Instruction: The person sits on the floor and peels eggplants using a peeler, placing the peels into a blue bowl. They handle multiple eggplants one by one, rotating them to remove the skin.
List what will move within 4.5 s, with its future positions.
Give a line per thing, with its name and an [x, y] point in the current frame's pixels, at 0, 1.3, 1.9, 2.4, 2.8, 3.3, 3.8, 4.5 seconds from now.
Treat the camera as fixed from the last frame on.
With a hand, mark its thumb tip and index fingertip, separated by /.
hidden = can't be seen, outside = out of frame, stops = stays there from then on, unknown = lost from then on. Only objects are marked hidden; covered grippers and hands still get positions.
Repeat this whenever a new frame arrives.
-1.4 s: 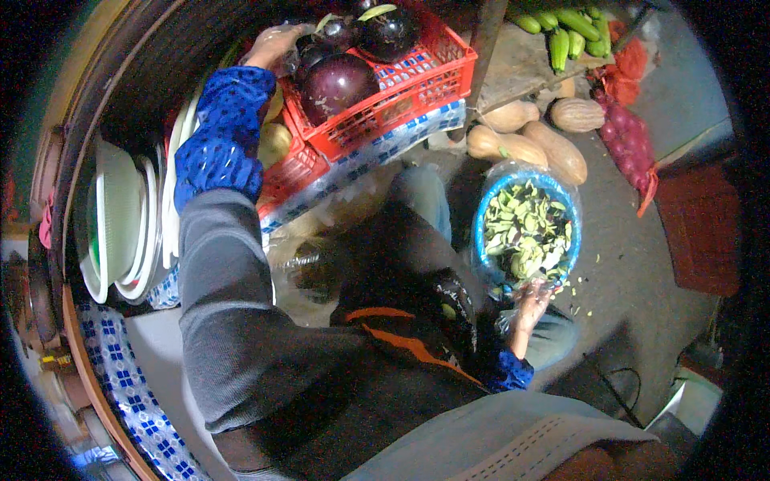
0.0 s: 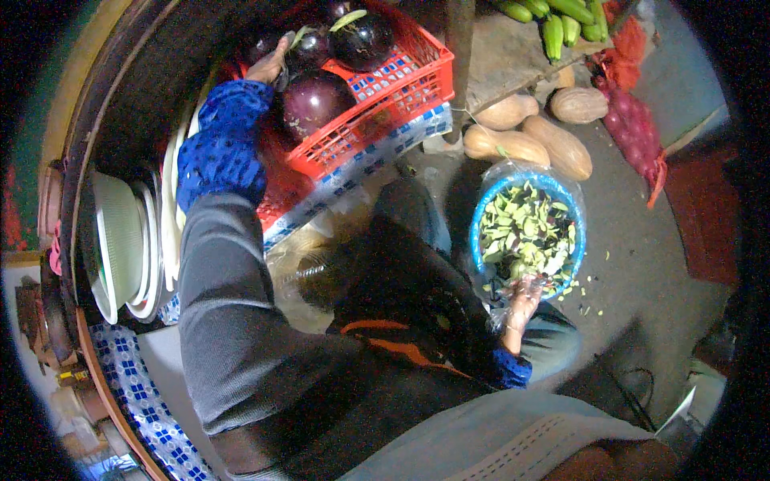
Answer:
red-handled metal peeler: hidden hidden hidden hidden [466, 260] [413, 262] [470, 249] [495, 256]
left hand: [288, 41]/[279, 52] [241, 23]/[286, 37] [250, 132]/[240, 97] [173, 170]/[155, 160] [229, 142]/[236, 99] [371, 139]/[333, 98] [291, 56]/[289, 59] [347, 28]/[360, 39]
right hand: [527, 275]/[527, 276] [513, 264]/[513, 264] [523, 269]/[524, 268] [525, 281]/[525, 281] [423, 283]/[433, 259] [367, 272]/[366, 269] [445, 243]/[436, 246] [475, 248]/[469, 252]

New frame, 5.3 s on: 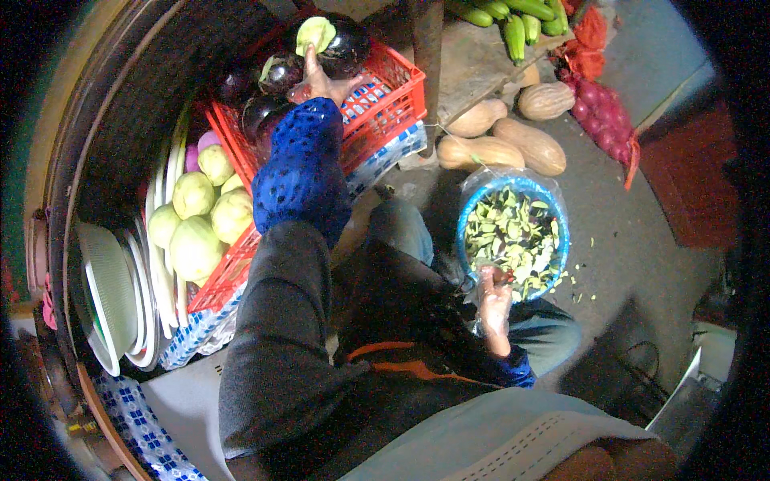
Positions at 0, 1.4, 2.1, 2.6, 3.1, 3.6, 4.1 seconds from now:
large round dark purple eggplant: [333, 46] [292, 303] [382, 273] [396, 272] [391, 283] [391, 287] [379, 283]
red-handled metal peeler: [505, 278] [412, 218] [422, 299] [525, 256] [474, 271] [447, 294] [556, 289]
left hand: [309, 47]/[336, 56] [256, 292]/[295, 241] [346, 256]/[375, 235] [383, 265]/[383, 235] [394, 275]/[369, 233] [400, 268]/[375, 231] [360, 258]/[354, 227]
right hand: [484, 271]/[478, 274] [409, 235]/[403, 212] [432, 315]/[433, 307] [526, 278]/[536, 267] [469, 255]/[469, 243] [461, 287]/[460, 284] [540, 274]/[545, 274]

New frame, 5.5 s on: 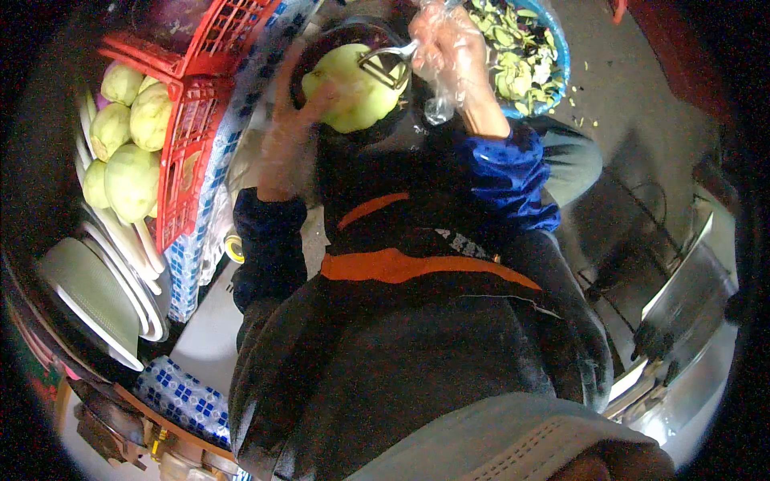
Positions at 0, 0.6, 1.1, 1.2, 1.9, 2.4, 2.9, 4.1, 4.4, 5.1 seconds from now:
large round dark purple eggplant: [351, 82] [345, 86] [341, 93] [349, 96] [344, 100] [349, 95] [345, 97] [357, 111] [352, 111] [347, 98]
red-handled metal peeler: [404, 53] [464, 35] [517, 46] [447, 45] [482, 26] [448, 46] [384, 53] [363, 77] [456, 23] [449, 80]
left hand: [337, 89]/[309, 52] [323, 94]/[302, 53] [317, 104]/[295, 64] [335, 119]/[304, 66] [318, 105]/[291, 74] [322, 124]/[298, 97] [341, 130]/[303, 82] [348, 140]/[304, 81] [352, 136]/[299, 72] [329, 103]/[294, 71]
right hand: [437, 22]/[425, 18] [474, 24]/[475, 21] [498, 25]/[486, 29] [478, 21]/[468, 24] [446, 26]/[435, 21] [488, 23]/[464, 32] [403, 14]/[394, 12] [398, 33]/[353, 21] outside [458, 64]/[436, 56]

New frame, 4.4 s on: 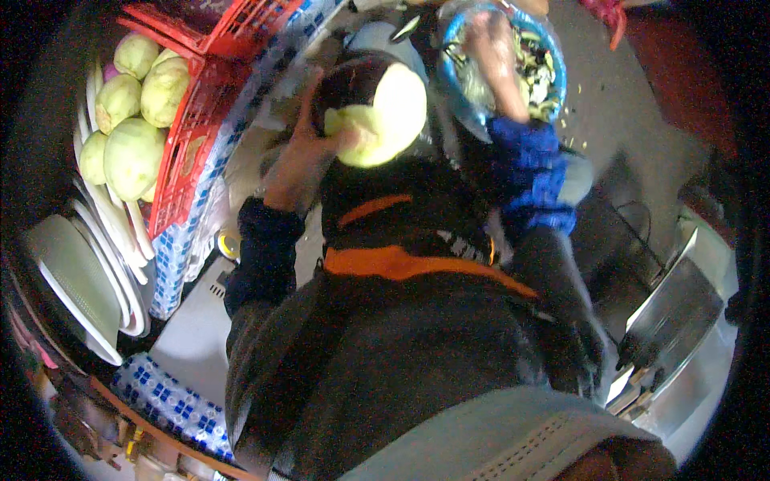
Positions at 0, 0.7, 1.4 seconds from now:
red-handled metal peeler: [472, 38] [462, 90] [510, 88]
left hand: [369, 133]/[320, 67] [348, 99]/[315, 66] [341, 101]/[312, 70]
right hand: [479, 8]/[473, 6] [472, 76]/[451, 67] [498, 64]/[495, 66]

